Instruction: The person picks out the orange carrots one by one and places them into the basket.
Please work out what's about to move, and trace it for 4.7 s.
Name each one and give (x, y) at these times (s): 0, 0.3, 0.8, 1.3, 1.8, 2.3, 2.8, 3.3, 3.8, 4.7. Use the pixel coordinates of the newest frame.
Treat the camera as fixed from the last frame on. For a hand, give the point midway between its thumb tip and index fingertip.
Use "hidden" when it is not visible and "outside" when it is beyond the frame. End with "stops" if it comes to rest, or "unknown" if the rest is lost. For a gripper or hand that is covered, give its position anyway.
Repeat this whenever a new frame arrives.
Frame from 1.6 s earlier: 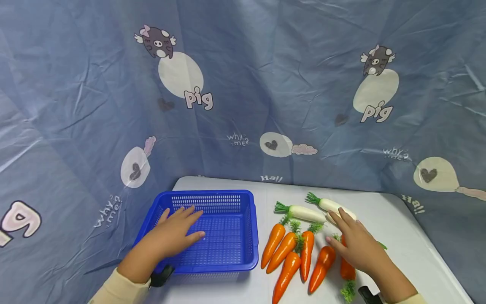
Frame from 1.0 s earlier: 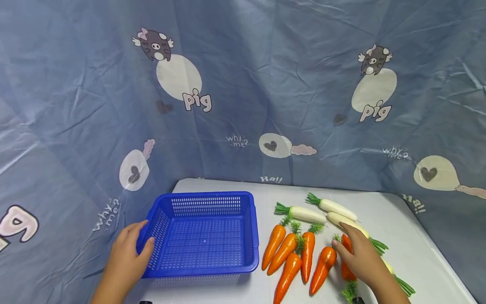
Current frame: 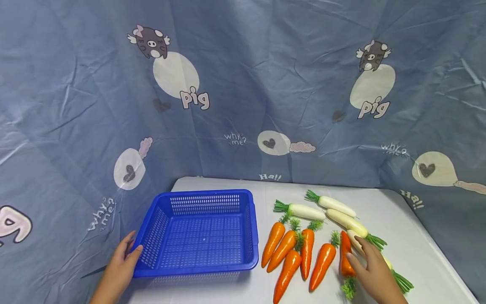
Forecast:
orange carrot with green top: (346, 257) (346, 257) (346, 257) (346, 257) (346, 257) (346, 257) (346, 257) (348, 257) (343, 258) (342, 273)
left hand: (133, 237) (137, 233) (139, 235) (143, 232) stops
right hand: (344, 244) (348, 247) (347, 251) (338, 252) (338, 253) (338, 253) (341, 250) (342, 261) (338, 267) (331, 275)

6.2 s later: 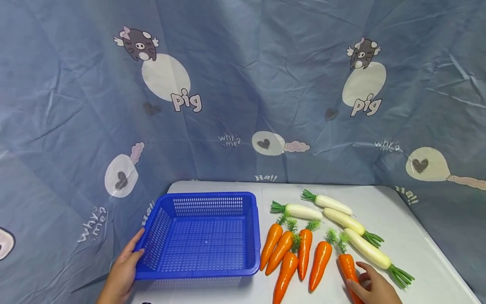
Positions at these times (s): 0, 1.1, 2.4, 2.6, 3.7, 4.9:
orange carrot with green top: (350, 276) (350, 276) (348, 270) (346, 268) (328, 255) (303, 251)
right hand: (345, 273) (340, 271) (345, 262) (343, 259) (326, 248) (300, 242)

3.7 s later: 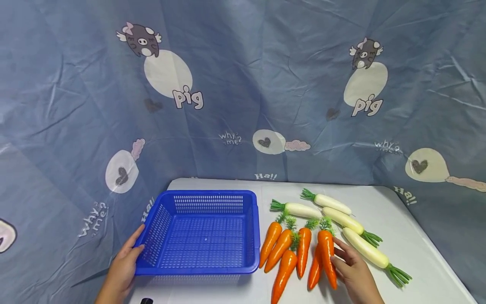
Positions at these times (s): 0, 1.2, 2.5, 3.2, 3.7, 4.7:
orange carrot with green top: (327, 254) (302, 249) (279, 237) (269, 230) (259, 228) (241, 223)
right hand: (325, 247) (299, 240) (277, 228) (268, 222) (257, 217) (240, 214)

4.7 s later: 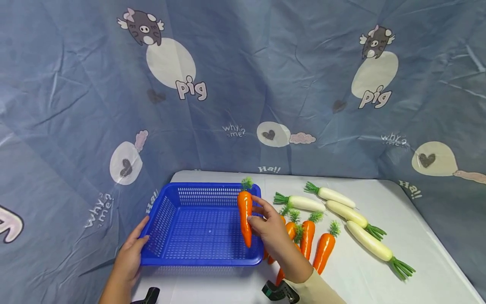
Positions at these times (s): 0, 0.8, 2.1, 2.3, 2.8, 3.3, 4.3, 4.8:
orange carrot with green top: (245, 215) (232, 216) (214, 214) (211, 213) (204, 210) (198, 206) (184, 211) (181, 218)
right hand: (244, 206) (230, 207) (212, 206) (209, 205) (202, 202) (195, 199) (182, 205) (179, 212)

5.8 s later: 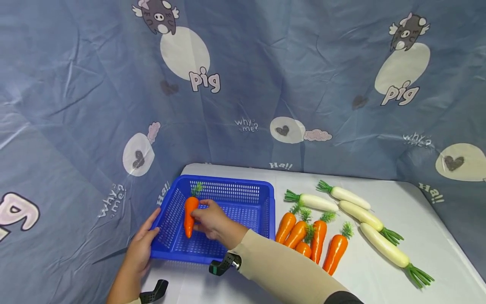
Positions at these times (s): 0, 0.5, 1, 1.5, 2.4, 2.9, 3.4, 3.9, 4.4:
orange carrot with green top: (190, 215) (185, 227) stops
right hand: (189, 208) (187, 212) (187, 208) (187, 207) (194, 208) (202, 210) (214, 212) (224, 217) (237, 218)

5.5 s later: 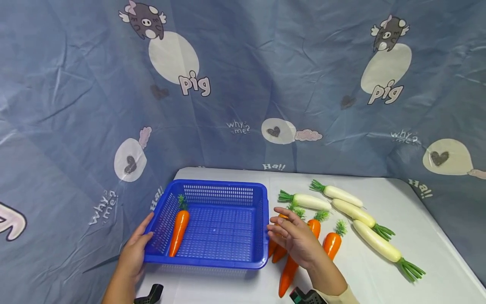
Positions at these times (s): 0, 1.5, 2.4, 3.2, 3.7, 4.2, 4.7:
right hand: (271, 213) (294, 225) (310, 230) (325, 232) (331, 238) (335, 243) (333, 244)

